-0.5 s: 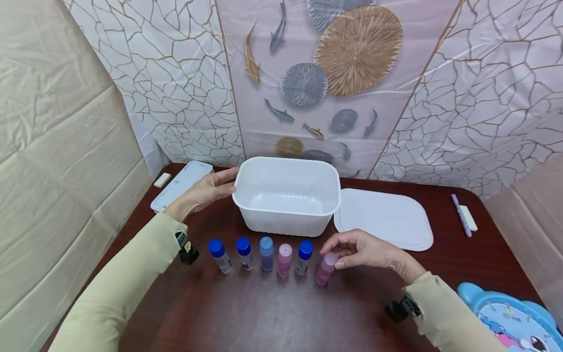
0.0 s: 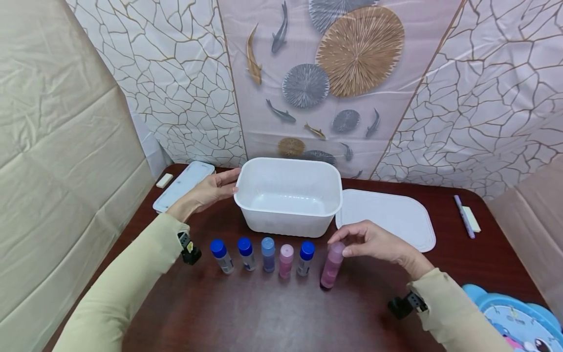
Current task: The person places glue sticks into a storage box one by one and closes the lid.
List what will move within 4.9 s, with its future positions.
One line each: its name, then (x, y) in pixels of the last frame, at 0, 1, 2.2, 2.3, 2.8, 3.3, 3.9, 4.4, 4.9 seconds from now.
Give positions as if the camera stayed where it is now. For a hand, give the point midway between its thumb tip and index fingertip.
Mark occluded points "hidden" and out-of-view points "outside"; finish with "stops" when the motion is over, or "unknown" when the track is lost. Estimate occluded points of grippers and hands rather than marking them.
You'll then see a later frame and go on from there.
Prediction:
pink glue stick: (333, 265) (293, 164) (265, 185) stops
white glue stick with blue cap: (305, 258) (305, 258) (305, 258) (305, 258) (305, 258) (305, 258) (305, 258) (304, 259) (314, 250)
right hand: (340, 247) (305, 145) (271, 168) (270, 168) (268, 170) (276, 162) (310, 223) (311, 248) (321, 232)

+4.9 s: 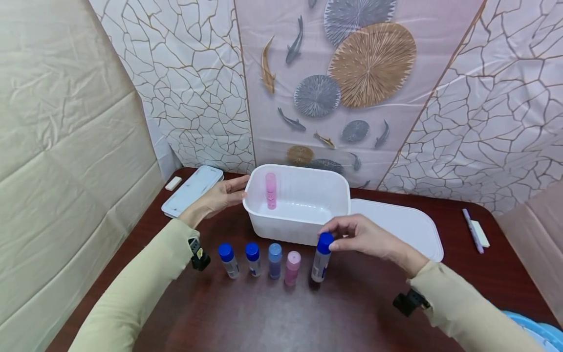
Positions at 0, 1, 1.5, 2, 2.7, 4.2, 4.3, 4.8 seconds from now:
white glue stick with blue cap: (322, 257) (282, 190) (272, 198) (266, 200) stops
right hand: (329, 239) (290, 178) (276, 186) (270, 189) (279, 183) (298, 256) (298, 257) (305, 246)

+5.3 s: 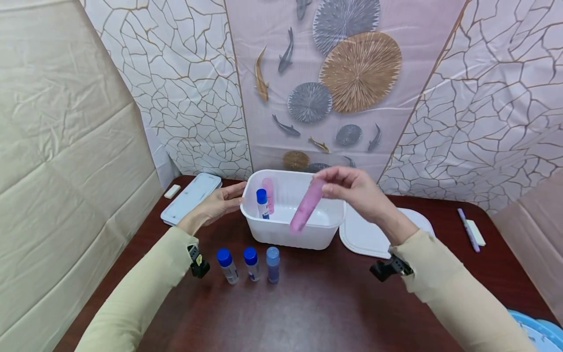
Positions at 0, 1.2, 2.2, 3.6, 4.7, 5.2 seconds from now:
pink glue stick: (307, 204) (288, 196) stops
light blue glue stick: (273, 265) (273, 265) (273, 265) (272, 265) (290, 200) (288, 197)
right hand: (323, 184) (294, 181) (297, 176) (275, 251) (306, 181) (299, 180)

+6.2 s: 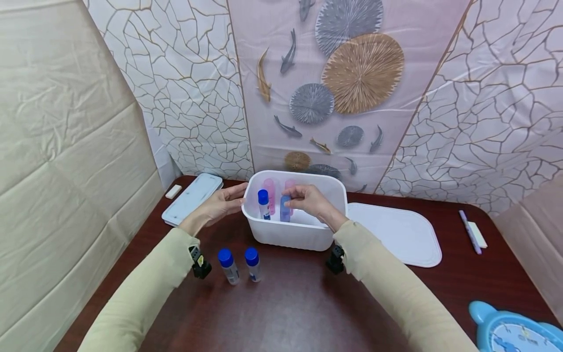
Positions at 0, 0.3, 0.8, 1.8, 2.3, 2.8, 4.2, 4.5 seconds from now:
white glue stick with blue cap: (253, 265) (253, 265) (253, 265) (253, 265) (263, 260) (303, 198) (311, 202) (311, 203)
right hand: (290, 199) (291, 197) (287, 198) (255, 254) (268, 241) (319, 179) (317, 187) (316, 188)

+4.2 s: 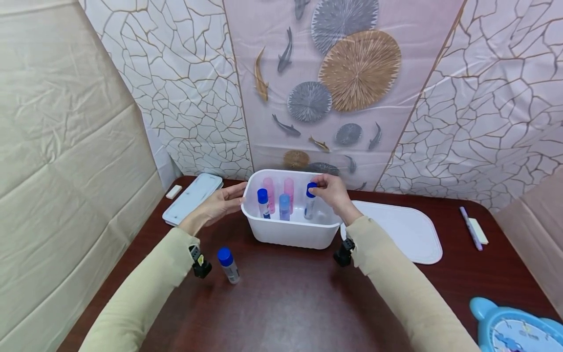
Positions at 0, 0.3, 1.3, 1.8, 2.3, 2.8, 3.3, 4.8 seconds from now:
white glue stick with blue cap: (229, 265) (229, 265) (229, 265) (229, 265) (229, 265) (228, 265) (228, 266) (306, 202)
right hand: (316, 186) (315, 187) (315, 185) (296, 182) (239, 238) (230, 251) (229, 253) (312, 187)

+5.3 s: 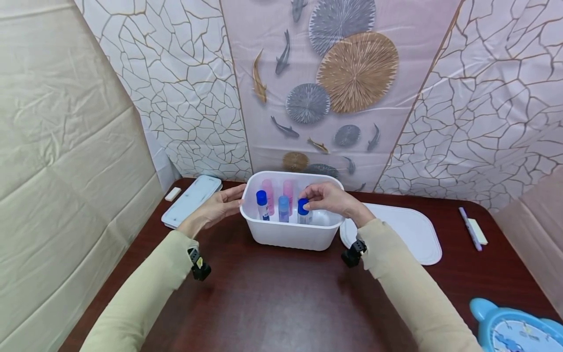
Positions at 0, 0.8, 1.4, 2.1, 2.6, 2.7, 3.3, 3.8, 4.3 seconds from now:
white storage box lid: (391, 233) (391, 233) (391, 233) (391, 233) (391, 233) (391, 233) (395, 234) (400, 230) (411, 196)
right hand: (308, 204) (310, 207) (350, 180) (442, 223) (445, 234) (444, 235) (449, 236) (457, 232) (467, 196)

